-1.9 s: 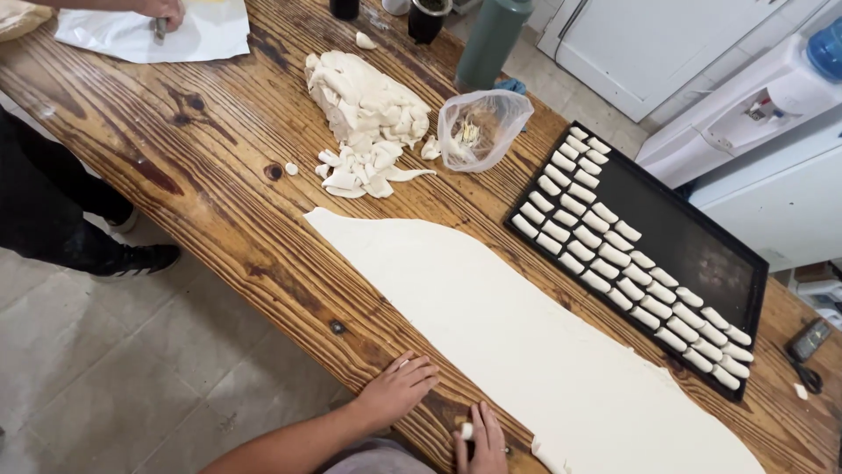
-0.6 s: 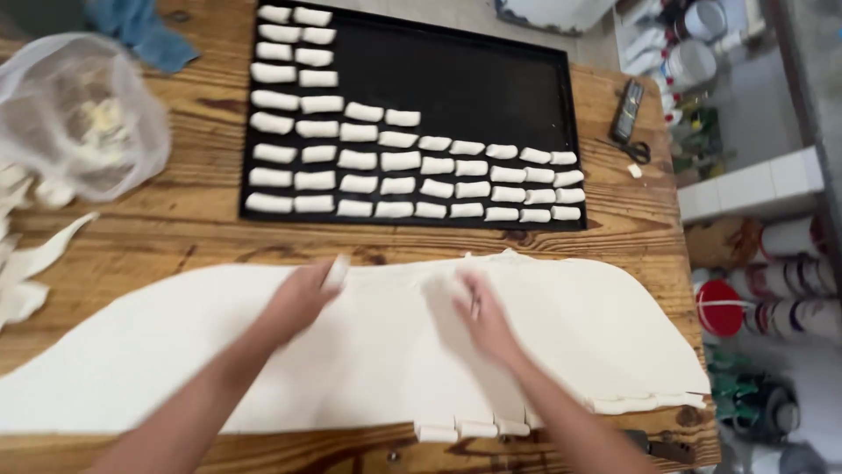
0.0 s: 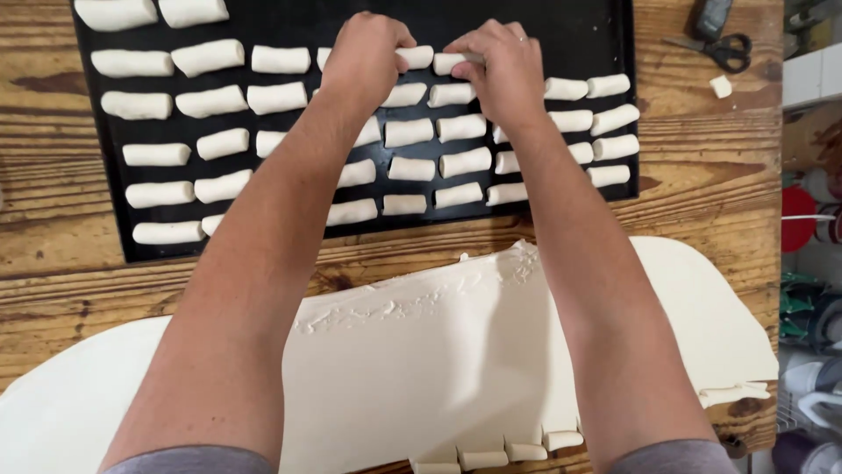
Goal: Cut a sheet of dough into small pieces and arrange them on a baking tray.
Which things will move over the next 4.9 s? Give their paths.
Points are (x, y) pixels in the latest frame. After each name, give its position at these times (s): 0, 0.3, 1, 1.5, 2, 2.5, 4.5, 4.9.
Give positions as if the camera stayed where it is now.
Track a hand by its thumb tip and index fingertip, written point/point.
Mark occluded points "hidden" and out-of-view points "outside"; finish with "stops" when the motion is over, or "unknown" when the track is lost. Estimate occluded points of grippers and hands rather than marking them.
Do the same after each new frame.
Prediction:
small dough roll: (435, 467) (435, 467) (378, 471) (336, 473) outside hidden (518, 56) (518, 56)
small dough roll: (483, 458) (483, 458) outside outside outside hidden (572, 57) (572, 57)
small dough roll: (526, 452) (526, 452) hidden hidden hidden hidden (517, 450) outside
small dough roll: (563, 440) (563, 440) hidden hidden hidden hidden (563, 445) outside
left hand: (379, 63)/(413, 57) (353, 202)/(363, 172) outside outside outside outside outside/(377, 465) outside
right hand: (453, 68)/(447, 51) (448, 260)/(454, 220) unknown

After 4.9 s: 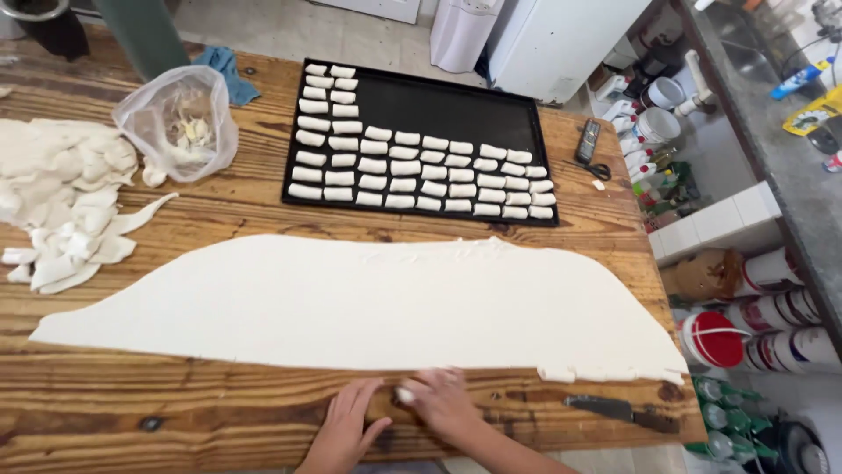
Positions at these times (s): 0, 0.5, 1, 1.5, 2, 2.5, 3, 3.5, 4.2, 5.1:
small dough roll: (405, 394) (365, 406) (362, 390) (359, 372) (356, 352) (346, 361) (289, 406) (240, 411) (219, 401) (200, 406)
small dough roll: (480, 379) (413, 397) (412, 384) (410, 370) (408, 357) (403, 356) (398, 355) (398, 355) (384, 356) (392, 418)
left hand: (387, 416)/(381, 384) (346, 417)/(364, 395) (325, 419)/(334, 399) (340, 392)/(329, 358) (350, 366)/(354, 348) (333, 360)/(344, 349) (281, 397)/(290, 385) (231, 428)/(240, 402) (259, 422)/(233, 391) (217, 390)/(183, 360)
right hand: (411, 399)/(409, 385) (419, 409)/(406, 390) (418, 425)/(416, 403) (399, 392)/(402, 357) (411, 379)/(407, 352) (350, 364)/(352, 347) (291, 409)/(300, 387) (345, 395)/(340, 367) (385, 372)/(382, 348) (385, 424)/(384, 384)

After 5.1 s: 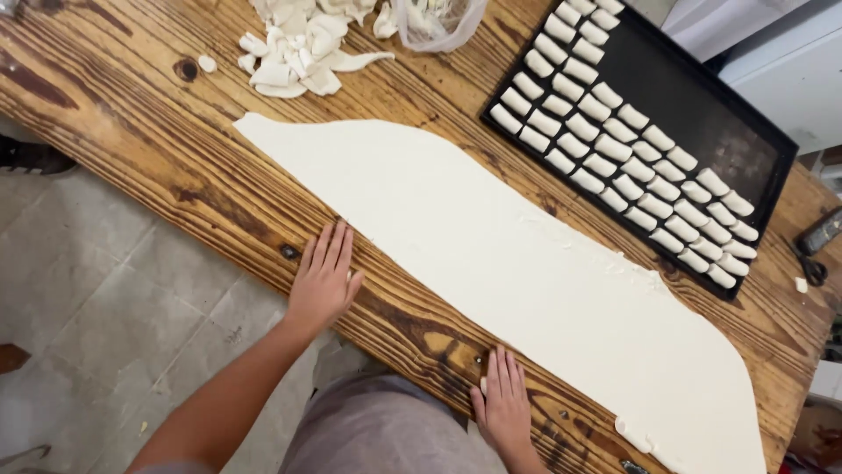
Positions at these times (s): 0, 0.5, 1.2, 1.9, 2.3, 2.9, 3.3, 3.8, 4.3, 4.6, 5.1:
small dough roll: (347, 276) (345, 309) (619, 298) hidden hidden hidden (680, 233) (481, 344) (398, 327) (360, 320) (373, 302)
small dough roll: (484, 384) (500, 412) (720, 340) (777, 208) (754, 204) (773, 204) (753, 210) (754, 217) stops
small dough roll: (633, 433) (633, 433) (633, 433) (633, 433) (633, 433) (633, 433) (633, 433) (633, 433) (629, 428) (566, 429) (527, 417)
left hand: (365, 271)/(352, 229) (340, 314)/(346, 297) (634, 306)/(621, 304) (717, 197)/(716, 183) (707, 185)/(710, 176) (736, 202)/(733, 192) (688, 245)/(686, 233) (498, 342)/(488, 347) (407, 338)/(401, 317) (361, 322)/(367, 314) (374, 305)/(383, 271)
right hand: (473, 385)/(492, 351) (500, 413)/(502, 394) (728, 343)/(724, 330) (788, 211)/(780, 197) (750, 205)/(756, 196) (775, 206)/(784, 189) (752, 211)/(757, 203) (675, 379)/(681, 354) (635, 445)/(654, 427) (580, 432)/(580, 421) (526, 417)/(549, 394)

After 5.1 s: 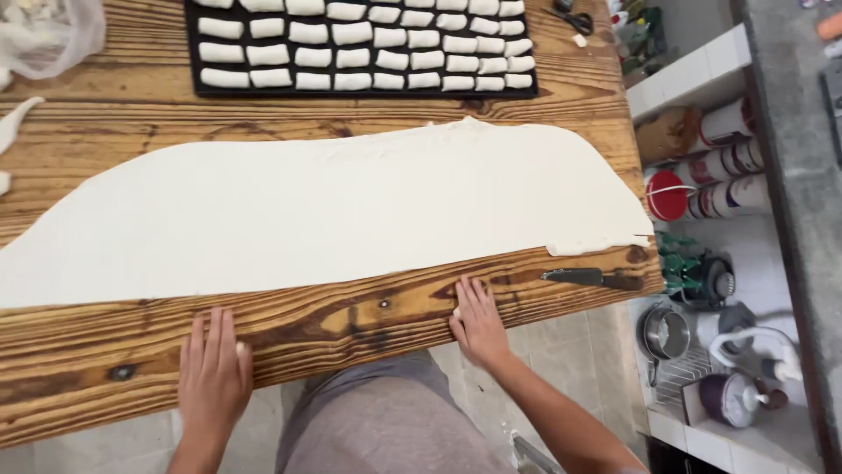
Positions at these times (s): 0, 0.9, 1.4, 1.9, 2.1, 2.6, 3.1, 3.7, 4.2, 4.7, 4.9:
small dough roll: (239, 349) (275, 64) outside stops
small dough roll: (457, 313) (418, 70) outside outside stops
small dough roll: (566, 249) (566, 249) (566, 249) (566, 249) (565, 249) (564, 248) (470, 289) (437, 309) (410, 326) outside outside
small dough roll: (595, 245) (595, 245) (595, 245) (595, 245) (594, 246) (592, 249) (555, 270) (501, 301) (527, 290) outside outside
left hand: (244, 350)/(226, 314) (282, 80)/(282, 65) outside (319, 210)/(325, 200) (357, 313)/(361, 304) (506, 281)/(504, 266) (478, 303)/(471, 282) (460, 298)/(454, 269) (422, 314)/(407, 305) outside outside
right hand: (452, 317)/(456, 285) (417, 74)/(420, 58) outside (445, 220)/(438, 204) (515, 309)/(521, 283) (586, 257)/(577, 238) (497, 299)/(495, 274) (505, 302)/(498, 274) (539, 281)/(525, 278) outside outside

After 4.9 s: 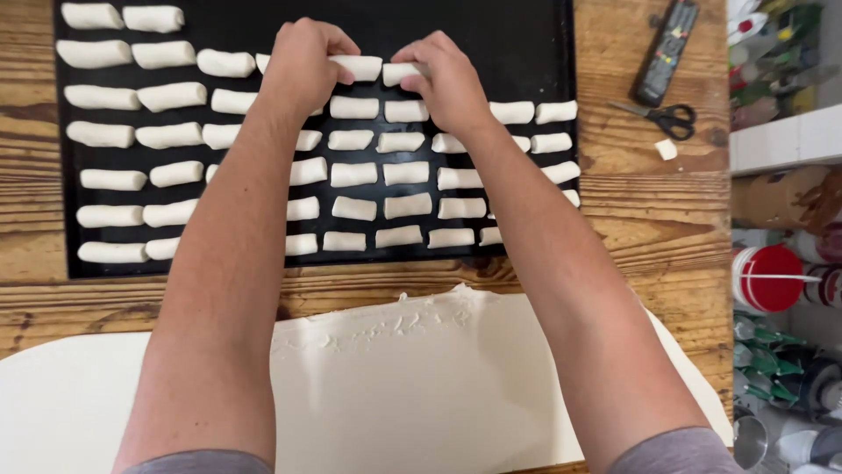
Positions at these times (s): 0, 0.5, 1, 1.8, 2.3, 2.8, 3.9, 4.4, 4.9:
small dough roll: hidden hidden (675, 464) outside outside hidden (474, 68) (463, 75) (463, 75)
small dough roll: hidden hidden (714, 465) outside outside hidden (511, 76) stops
left hand: (345, 81)/(357, 61) (358, 198)/(361, 164) outside outside outside outside (457, 72)/(469, 62) (436, 272)/(451, 251) outside
right hand: (408, 82)/(394, 64) (467, 242)/(454, 214) outside/(663, 468) outside outside outside (517, 78)/(515, 65) (548, 288)/(536, 259) outside

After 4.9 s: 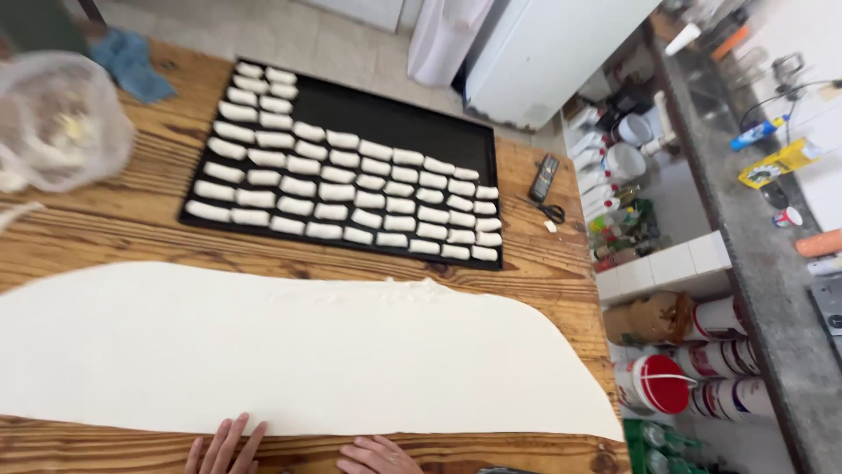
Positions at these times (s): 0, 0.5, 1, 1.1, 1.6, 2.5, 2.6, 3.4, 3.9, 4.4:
large dough sheet: (296, 355) (296, 355) (296, 355) (299, 364) (308, 356) (336, 360) (344, 347) (316, 349) (298, 345) (300, 338)
left hand: (247, 454)/(261, 421) outside outside outside outside (33, 438)/(67, 389) (71, 442)/(104, 397) (240, 440)/(259, 394) (320, 447)/(332, 397) (402, 440)/(412, 398)
right hand: outside/(339, 461) outside outside outside outside (170, 371)/(211, 336) (158, 410)/(183, 369) (307, 403)/(320, 362) (384, 403)/(400, 366) (429, 407)/(429, 368)

